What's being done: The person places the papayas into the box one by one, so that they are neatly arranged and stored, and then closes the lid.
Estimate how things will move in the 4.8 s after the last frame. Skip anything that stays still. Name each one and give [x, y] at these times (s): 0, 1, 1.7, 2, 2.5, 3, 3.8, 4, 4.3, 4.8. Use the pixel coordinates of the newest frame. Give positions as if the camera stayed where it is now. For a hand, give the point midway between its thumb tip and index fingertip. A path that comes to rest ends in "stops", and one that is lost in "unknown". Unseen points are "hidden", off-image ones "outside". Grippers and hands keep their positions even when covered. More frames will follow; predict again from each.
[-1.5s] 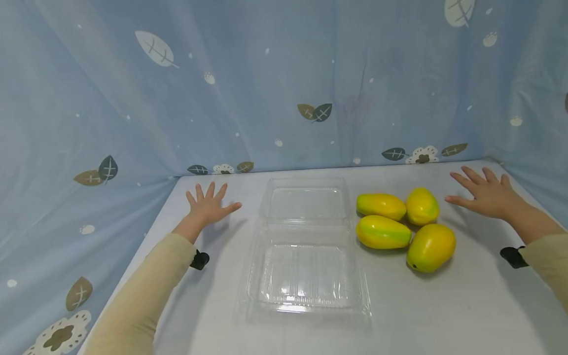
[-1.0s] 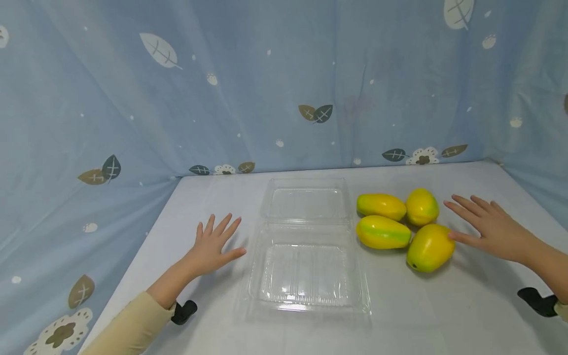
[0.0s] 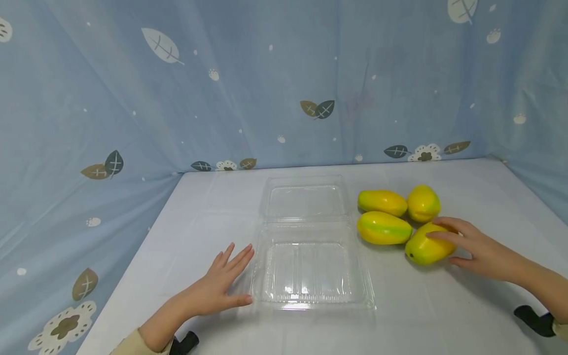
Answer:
yellow-green papaya: [430, 244] [428, 230] [377, 205] [357, 197] [326, 193] [295, 204] [282, 243] stops
right hand: [440, 253] [432, 237] [380, 208] [361, 198] [328, 193] [295, 205] [282, 242] [282, 246] [282, 247] [296, 224]

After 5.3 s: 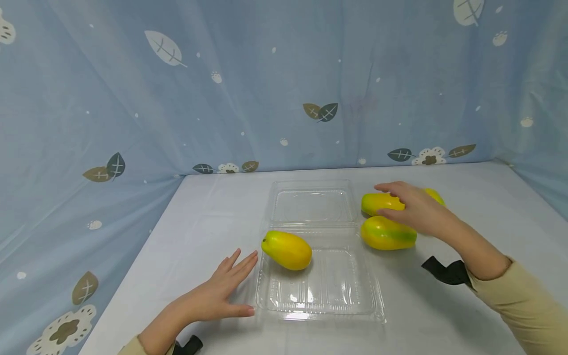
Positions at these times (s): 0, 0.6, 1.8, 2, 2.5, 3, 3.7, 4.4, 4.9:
yellow-green papaya: [434, 196] [428, 208] [422, 197] [409, 201] [375, 220] [348, 232] [333, 244] [334, 249] [335, 250]
right hand: [378, 201] [428, 192] [430, 187] [416, 190] [379, 214] [350, 232] [333, 248] [336, 248] [375, 213]

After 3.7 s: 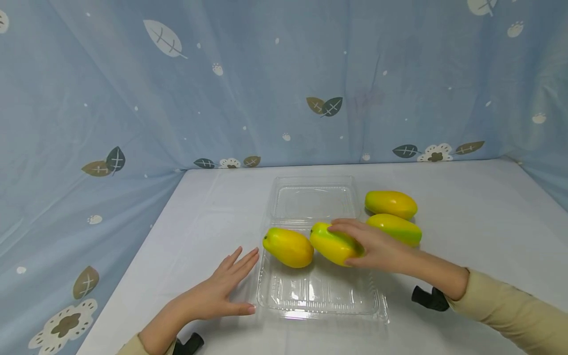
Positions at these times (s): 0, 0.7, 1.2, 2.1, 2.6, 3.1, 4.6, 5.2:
yellow-green papaya: [390, 204] [390, 204] [390, 204] [387, 202] [392, 202] [393, 203] [366, 217] [323, 250]
right hand: [336, 248] [339, 247] [380, 212] [383, 197] [389, 198] [391, 199] [366, 216] [323, 251]

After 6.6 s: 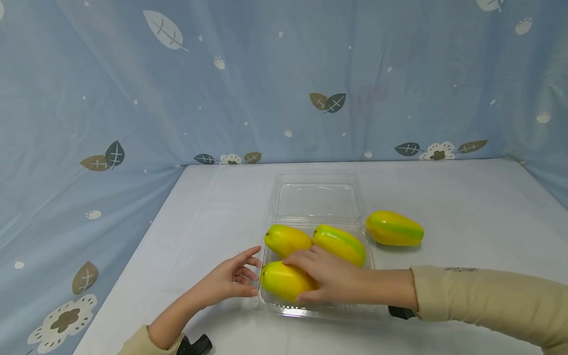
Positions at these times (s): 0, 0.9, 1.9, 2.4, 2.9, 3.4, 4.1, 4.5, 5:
yellow-green papaya: [394, 229] [394, 229] [394, 229] [394, 229] [397, 227] [396, 225] [400, 218] [409, 212] [394, 223]
right hand: [285, 285] [286, 287] [329, 229] [397, 206] [404, 228] [401, 231] [408, 221] [418, 212] [410, 222]

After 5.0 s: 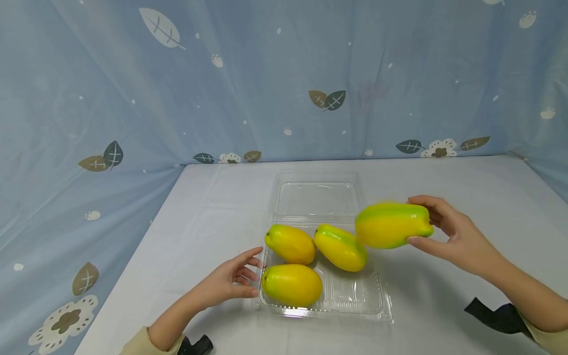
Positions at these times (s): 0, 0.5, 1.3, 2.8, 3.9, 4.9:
yellow-green papaya: [393, 225] [370, 256] [357, 274] [348, 285] stops
left hand: [259, 272] [259, 272] [260, 273] [260, 273] [259, 272] [260, 199]
right hand: [410, 221] [382, 247] [348, 264] [330, 282] [329, 281] [364, 193]

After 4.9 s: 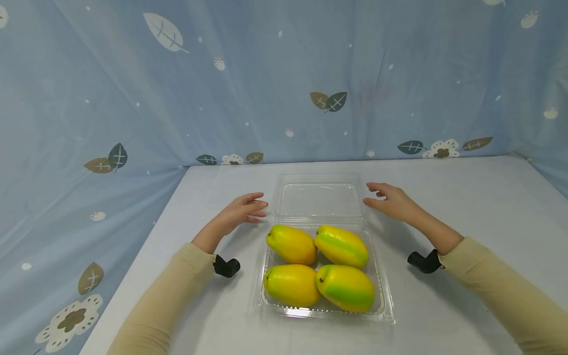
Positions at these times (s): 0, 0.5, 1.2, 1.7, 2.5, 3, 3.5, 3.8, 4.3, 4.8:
clear plastic box with hinged lid: [321, 246] [322, 245] [321, 238] [319, 233] [319, 246] [321, 265] stops
left hand: [261, 200] [271, 202] [268, 193] [261, 186] [246, 201] [241, 231] [245, 275] [249, 290] [253, 300] [258, 305]
right hand: [365, 193] [365, 199] [367, 186] [374, 176] [403, 195] [412, 233] [400, 284] [395, 305] [392, 314] [383, 309]

